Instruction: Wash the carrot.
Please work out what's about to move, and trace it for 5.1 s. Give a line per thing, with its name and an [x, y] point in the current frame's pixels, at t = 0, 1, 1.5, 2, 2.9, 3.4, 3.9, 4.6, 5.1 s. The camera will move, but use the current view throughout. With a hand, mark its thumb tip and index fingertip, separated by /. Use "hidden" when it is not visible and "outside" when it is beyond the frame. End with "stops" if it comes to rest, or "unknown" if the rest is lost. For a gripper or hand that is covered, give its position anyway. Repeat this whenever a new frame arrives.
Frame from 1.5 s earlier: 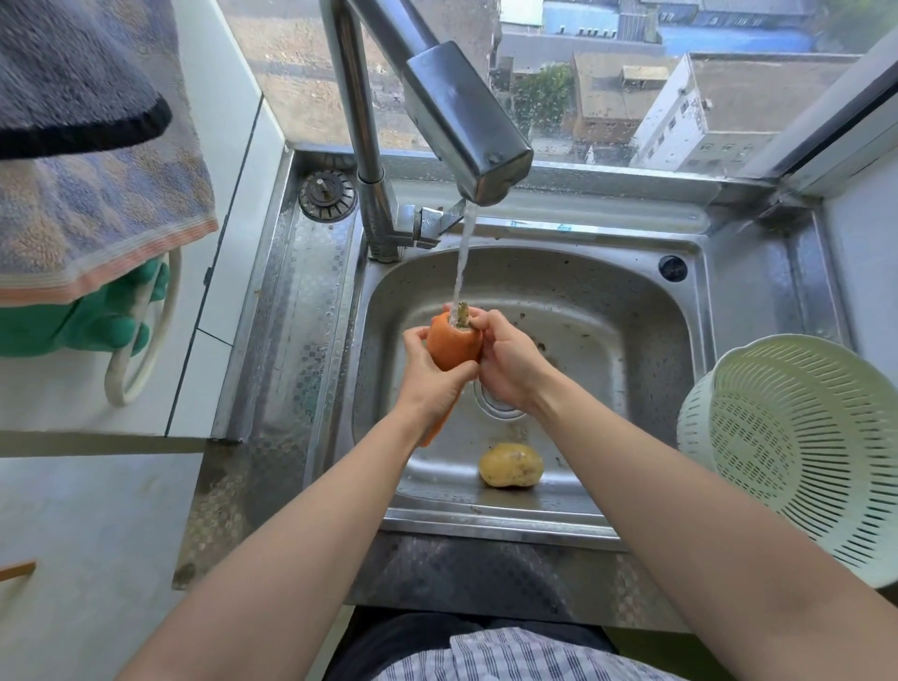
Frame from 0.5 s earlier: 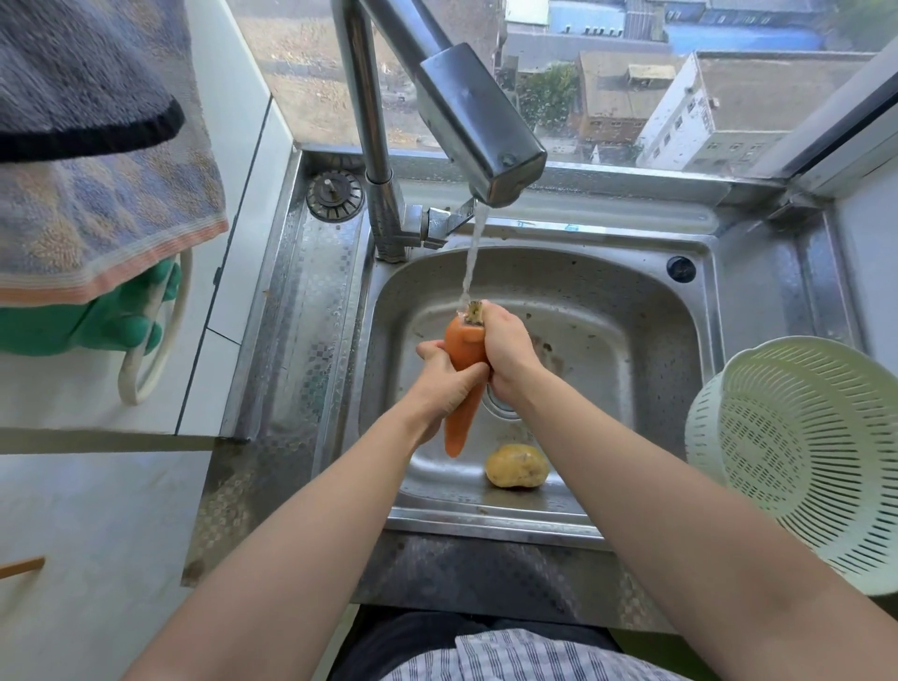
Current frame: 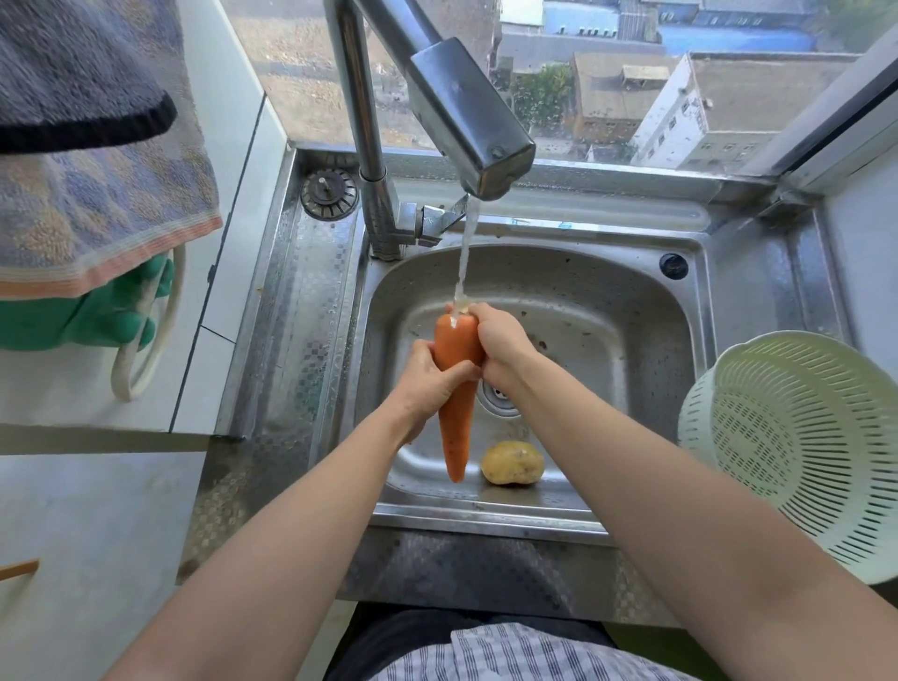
orange carrot: [456, 389] [448, 399] [443, 398] [436, 392] [441, 388] [498, 370] [424, 323] [487, 357] [467, 354]
left hand: [483, 371]/[452, 354] [483, 369]/[443, 352] [468, 375]/[424, 343] [470, 376]/[420, 338] [466, 340]/[437, 332] [464, 289]/[464, 292] [429, 288]/[437, 306] [442, 288]/[454, 293] [415, 298]/[442, 318]
right hand: [462, 310]/[443, 312] [458, 310]/[438, 323] [440, 319]/[440, 325] [462, 298]/[449, 313] [459, 318]/[440, 336] [495, 326]/[475, 388] [431, 288]/[427, 327] [483, 322]/[479, 343] [461, 302]/[439, 356]

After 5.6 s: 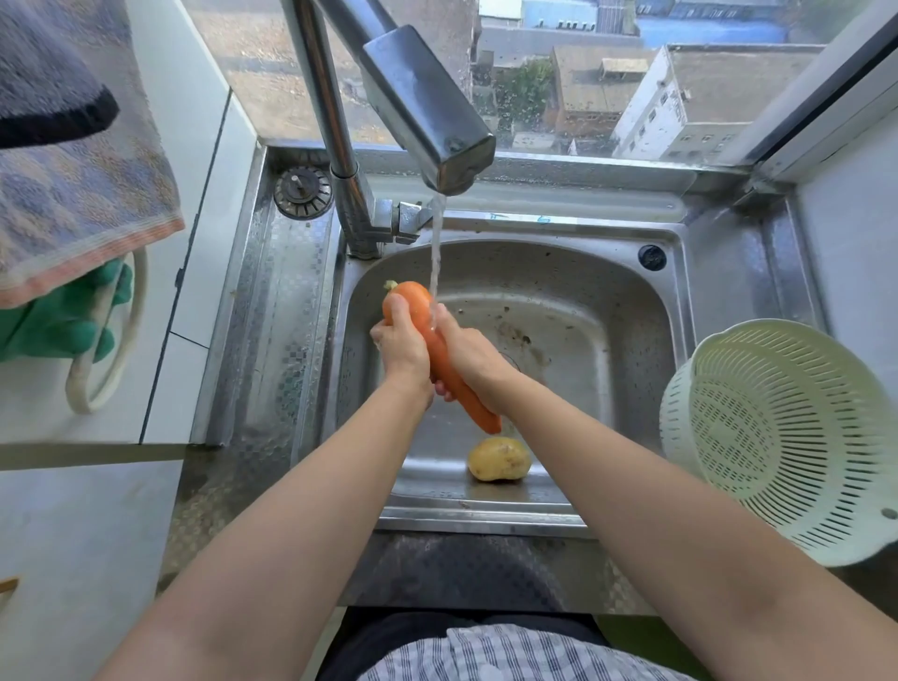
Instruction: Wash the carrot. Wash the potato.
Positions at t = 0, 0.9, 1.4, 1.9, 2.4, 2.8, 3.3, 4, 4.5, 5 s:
orange carrot: [441, 354] [481, 391] [477, 405] stops
yellow potato: [500, 459] [500, 459] [501, 457] [487, 447] [437, 338] [420, 334] [430, 331] [423, 325] [428, 325] [432, 325]
left hand: [397, 292]/[408, 319] [426, 376]/[432, 392] [437, 394]/[437, 390] [429, 386]/[436, 384] [435, 312]/[454, 325] [407, 307]/[425, 339] [406, 305]/[419, 333] [393, 328]/[429, 347] [395, 332]/[429, 353] [400, 311]/[425, 337]
right hand: [436, 305]/[422, 365] [462, 407]/[476, 375] [477, 445]/[475, 438] [471, 445]/[477, 438] [447, 301]/[440, 315] [425, 303]/[413, 311] [453, 301]/[433, 306] [417, 298]/[419, 292] [414, 309]/[425, 287] [424, 311]/[433, 295]

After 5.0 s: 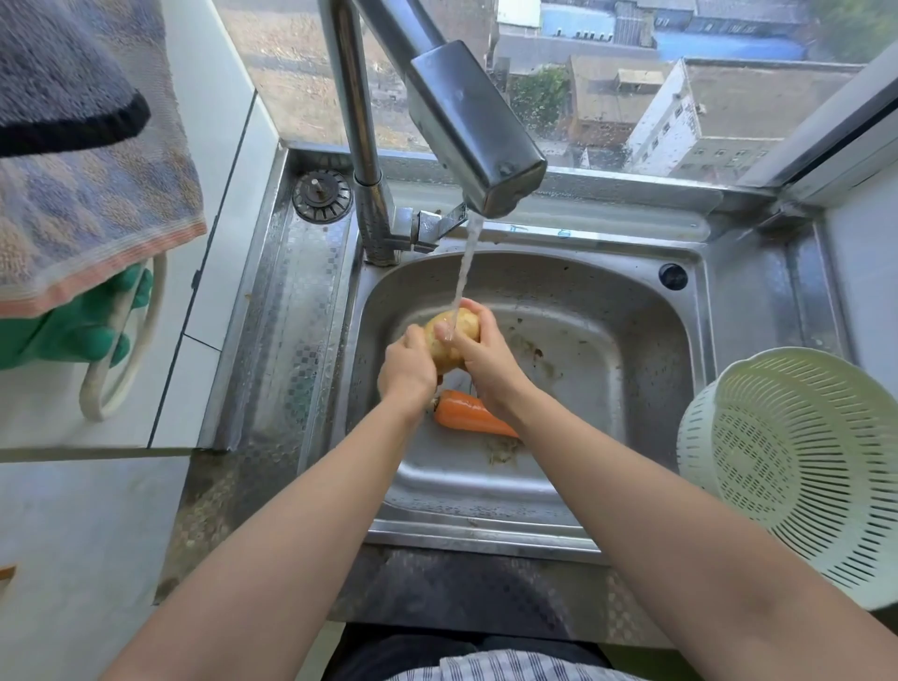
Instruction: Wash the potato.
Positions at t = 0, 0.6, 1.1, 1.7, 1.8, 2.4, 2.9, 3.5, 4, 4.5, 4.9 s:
yellow potato: [449, 338] [460, 346] [469, 354] [447, 354] [455, 353] [460, 351] [446, 354] [449, 351] [451, 334] [458, 350] [459, 353]
left hand: [416, 322]/[438, 348] [431, 316]/[456, 356] [449, 317]/[462, 348] [415, 321]/[441, 330] [429, 321]/[444, 335] [441, 322]/[451, 325] [427, 349]/[450, 375] [419, 332]/[455, 355] [425, 331]/[452, 355] [435, 329]/[455, 344] [456, 316]/[456, 349]
right hand: [439, 322]/[449, 306] [472, 304]/[466, 325] [488, 316]/[476, 348] [453, 317]/[453, 348] [470, 309]/[462, 344] [487, 310]/[478, 351] [422, 346]/[425, 334] [438, 309]/[438, 313] [427, 313]/[441, 288] [472, 304]/[450, 311] [474, 295]/[451, 313]

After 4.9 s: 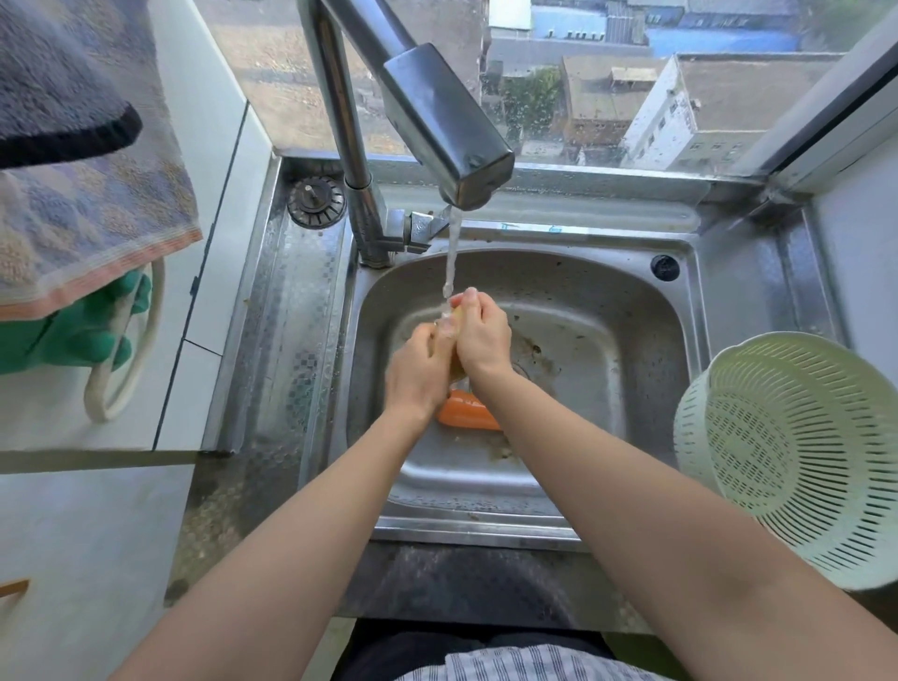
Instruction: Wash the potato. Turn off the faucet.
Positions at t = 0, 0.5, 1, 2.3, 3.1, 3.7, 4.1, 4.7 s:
yellow potato: [453, 348] [417, 347] [439, 353] [451, 358] [438, 363] [433, 352] stops
chrome faucet lever: [436, 223] [436, 223] [436, 223] [436, 223] [436, 223] [429, 213] [423, 214] [417, 211]
left hand: [450, 313]/[452, 346] [399, 312]/[437, 326] [429, 304]/[433, 309] [433, 354]/[433, 348] [414, 341]/[427, 347] [370, 201]/[348, 187] [373, 201]/[367, 197] [357, 207]/[360, 211]
right hand: [468, 292]/[446, 311] [409, 313]/[389, 299] [440, 309]/[430, 325] [433, 362]/[462, 344] [438, 314]/[442, 309] [449, 205]/[442, 202] [419, 203]/[415, 205] [417, 185]/[427, 204]

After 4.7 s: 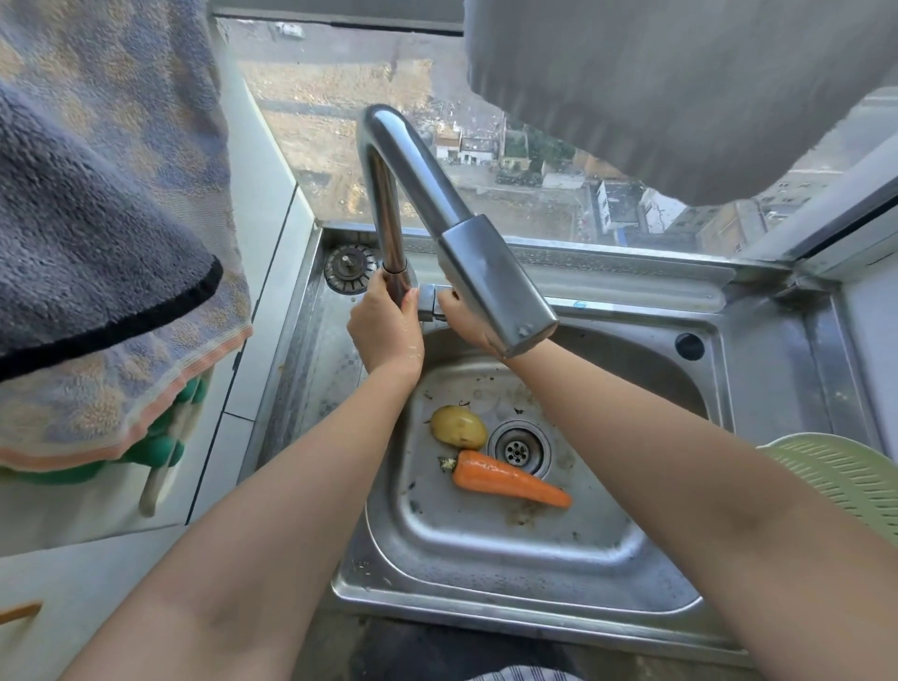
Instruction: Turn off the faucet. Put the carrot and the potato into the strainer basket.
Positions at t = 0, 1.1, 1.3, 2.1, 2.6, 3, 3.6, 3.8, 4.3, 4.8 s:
orange carrot: [508, 482] [532, 470] [546, 462] [580, 461] [735, 507] outside outside outside outside hidden
yellow potato: [457, 427] [472, 430] [462, 419] [495, 429] [610, 446] [857, 548] [839, 585] [830, 590] [832, 611] [826, 604]
left hand: [391, 289]/[393, 290] [455, 440]/[477, 413] [476, 433]/[452, 401] [511, 446]/[472, 410] [635, 432]/[570, 411] [888, 522]/[787, 492] [844, 554]/[806, 517] [820, 597]/[785, 558] [821, 576]/[796, 576] [800, 516]/[782, 527]
right hand: [449, 274]/[458, 290] [517, 483]/[531, 462] [522, 457]/[541, 455] [546, 441]/[574, 427] [659, 440]/[686, 413] [882, 549]/[858, 536] [854, 539]/[848, 550] [866, 539]/[878, 536] [833, 559]/[897, 513] [851, 524]/[851, 488]

